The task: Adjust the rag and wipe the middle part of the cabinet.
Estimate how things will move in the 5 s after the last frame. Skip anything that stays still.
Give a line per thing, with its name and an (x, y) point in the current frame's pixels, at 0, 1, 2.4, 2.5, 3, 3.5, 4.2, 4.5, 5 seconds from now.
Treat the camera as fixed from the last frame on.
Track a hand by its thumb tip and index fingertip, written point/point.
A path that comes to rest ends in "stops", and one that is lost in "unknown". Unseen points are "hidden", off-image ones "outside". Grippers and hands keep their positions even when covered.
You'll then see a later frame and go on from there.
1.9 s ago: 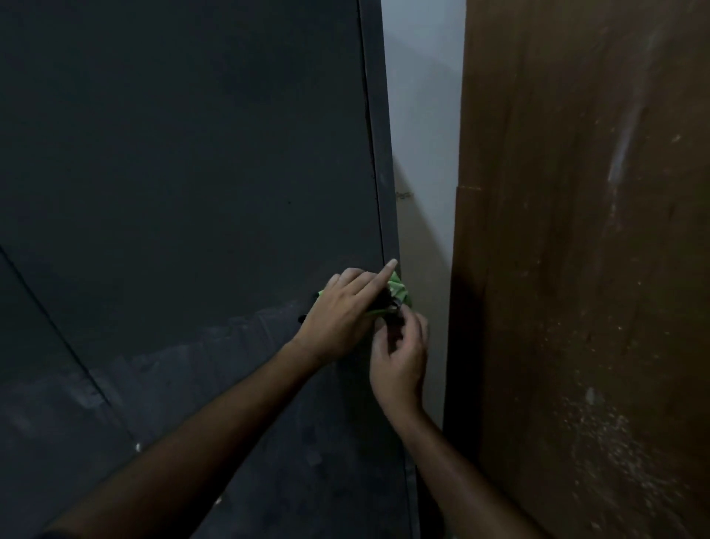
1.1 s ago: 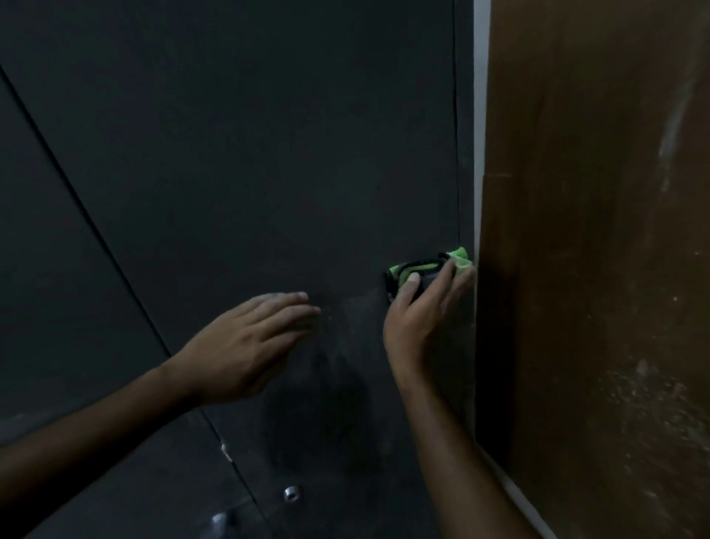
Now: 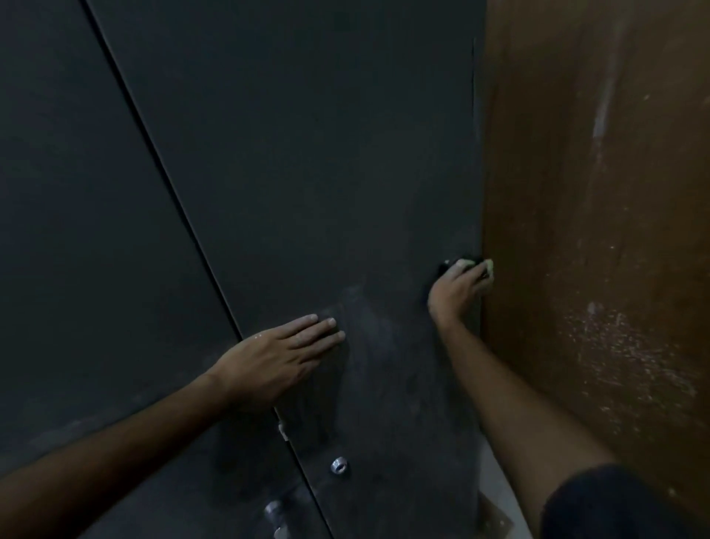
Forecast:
green rag with black trim: (466, 270) (410, 304) (377, 287) (364, 315) (369, 298) (366, 277) (341, 363) (321, 333) (329, 367)
left hand: (307, 368)/(330, 341) (308, 368)/(331, 340) (259, 416)/(281, 387) (257, 417)/(279, 389) (259, 410)/(282, 382) (252, 417)/(203, 393) (288, 386)/(175, 416) (288, 386)/(172, 417) (277, 397)/(161, 421)
right hand: (464, 262)/(487, 265) (392, 320)/(420, 301) (349, 299)/(384, 286) (337, 334)/(369, 310) (363, 332)/(360, 293) (374, 300)/(348, 280) (350, 388)/(322, 399) (328, 354)/(301, 358) (334, 386)/(311, 401)

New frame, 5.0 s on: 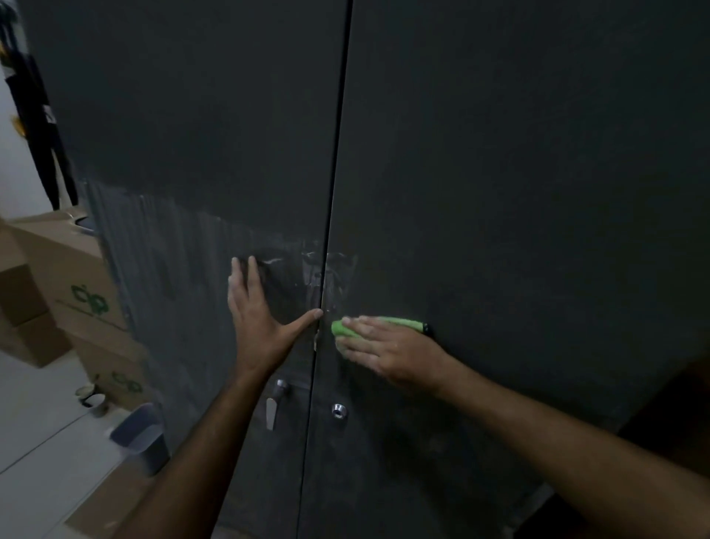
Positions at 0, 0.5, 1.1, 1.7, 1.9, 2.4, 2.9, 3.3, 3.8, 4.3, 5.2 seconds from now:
green rag with black trim: (377, 327) (365, 265) (336, 309) (322, 296) (314, 289) (286, 243) (264, 300) (242, 302) (216, 265) (194, 216) (164, 260)
left hand: (321, 309)/(252, 257) (296, 308)/(233, 247) (291, 309)/(213, 256) (252, 299)/(180, 259) (241, 301)/(174, 265) (241, 300)/(177, 267) (214, 297)/(161, 265) (196, 287)/(142, 253) (180, 288)/(131, 253) (165, 290)/(128, 251) (136, 292)/(126, 252)
right hand: (368, 344)/(343, 337) (361, 282)/(339, 261) (332, 327)/(301, 314) (309, 320)/(288, 298) (304, 308)/(284, 292) (282, 260)/(259, 241) (253, 319)/(235, 310) (232, 319)/(218, 313) (209, 281)/(194, 273) (188, 235)/(167, 220) (152, 276)/(135, 266)

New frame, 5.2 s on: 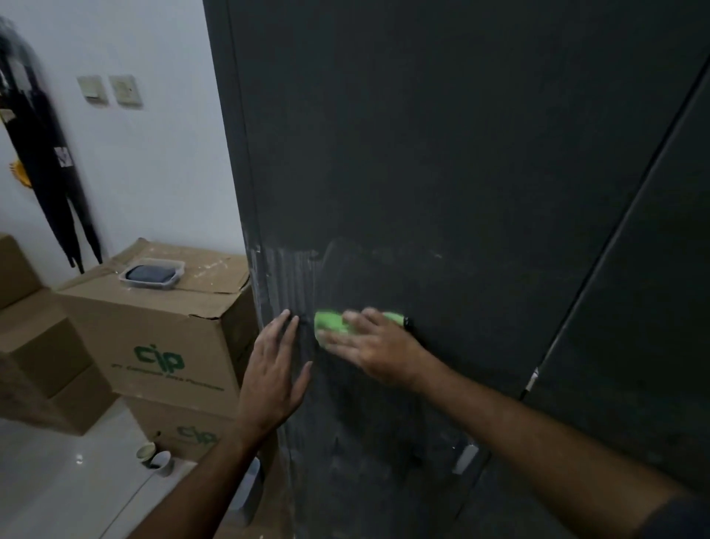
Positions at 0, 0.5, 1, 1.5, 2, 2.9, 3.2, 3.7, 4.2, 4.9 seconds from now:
green rag with black trim: (353, 322) (360, 359) (398, 374) (404, 375) (411, 365) (434, 361) (453, 343) (457, 299) (389, 331) (306, 323)
left hand: (311, 360)/(291, 317) (338, 347)/(348, 356) (349, 345)/(369, 350) (380, 367)/(381, 339) (378, 349)/(391, 326) (410, 312)/(437, 328) (422, 311)/(433, 315) (323, 326)/(301, 313) (321, 341)/(294, 308) (306, 346)/(254, 302)
right hand: (346, 343)/(322, 334) (356, 358)/(363, 337) (440, 334)/(406, 340) (433, 342)/(419, 335) (434, 322)/(415, 324) (428, 332)/(415, 335) (449, 334)/(449, 322) (464, 320)/(453, 300) (405, 336)/(386, 331) (319, 334)/(307, 327)

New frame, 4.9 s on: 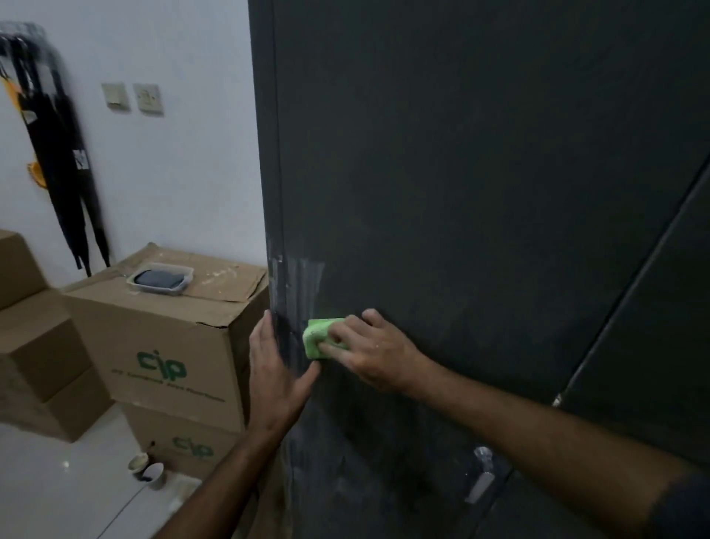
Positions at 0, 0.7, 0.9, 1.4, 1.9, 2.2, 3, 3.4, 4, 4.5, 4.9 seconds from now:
green rag with black trim: (325, 337) (281, 326) (277, 248) (278, 291) (262, 334) (283, 370) (325, 381) (366, 376) (425, 360) (436, 404) (489, 410)
left hand: (322, 361)/(272, 313) (273, 359)/(250, 303) (271, 358)/(252, 307) (274, 363)/(266, 318) (257, 373)/(253, 342) (256, 363)/(248, 335) (278, 363)/(282, 327) (298, 379)/(292, 335) (314, 370)/(296, 334) (365, 406)/(362, 369) (370, 401)/(363, 367)
right hand: (339, 349)/(326, 340) (296, 340)/(277, 327) (297, 271)/(277, 248) (294, 307)/(274, 292) (280, 339)/(272, 328) (296, 385)/(285, 374) (338, 383)/(322, 375) (378, 390)/(373, 374) (420, 373)/(424, 359) (450, 421)/(451, 411) (497, 425)/(502, 412)

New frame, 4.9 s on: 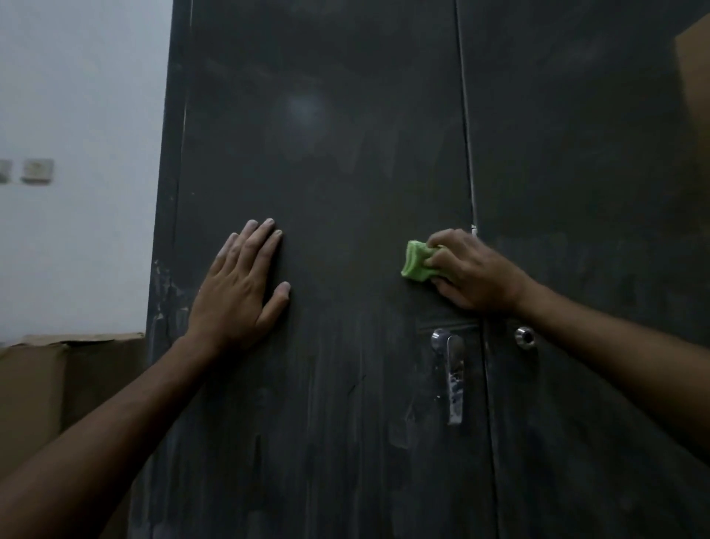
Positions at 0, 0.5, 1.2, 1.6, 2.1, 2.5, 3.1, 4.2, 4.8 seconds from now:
green rag with black trim: (420, 261) (455, 223) (523, 224) (549, 237) (536, 264) (551, 260) (645, 238) (678, 262) (705, 231)
left hand: (285, 281)/(272, 230) (286, 283)/(272, 231) (287, 282)/(272, 230) (288, 282)/(273, 230) (289, 284)/(274, 230) (287, 283)/(273, 230) (360, 314)/(358, 261) stops
right hand: (434, 273)/(433, 259) (460, 240)/(466, 229) (515, 239)/(516, 223) (541, 246)/(547, 238) (535, 278)/(534, 268) (552, 276)/(550, 261) (635, 247)/(637, 245) (666, 276)/(668, 267) (690, 244)/(694, 240)

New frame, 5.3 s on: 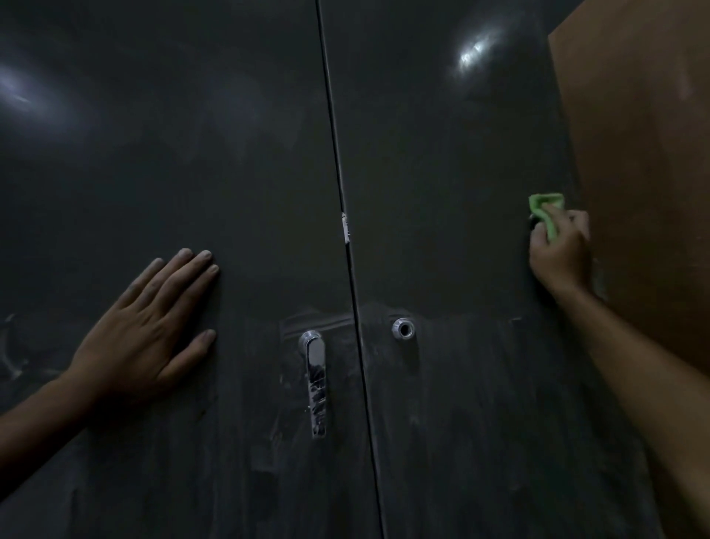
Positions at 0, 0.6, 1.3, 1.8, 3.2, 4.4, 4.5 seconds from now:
green rag with black trim: (546, 212) (595, 261) (552, 286) (451, 275) (428, 341) (552, 295) (509, 314)
left hand: (214, 327)/(209, 264) (213, 327)/(209, 263) (253, 387)/(256, 321) stops
right hand: (543, 228)/(546, 213) (586, 269)/(595, 265) (543, 301)/(542, 288) (445, 295)/(444, 276) (412, 354)/(420, 337) (541, 304)/(544, 299) (503, 329)/(507, 315)

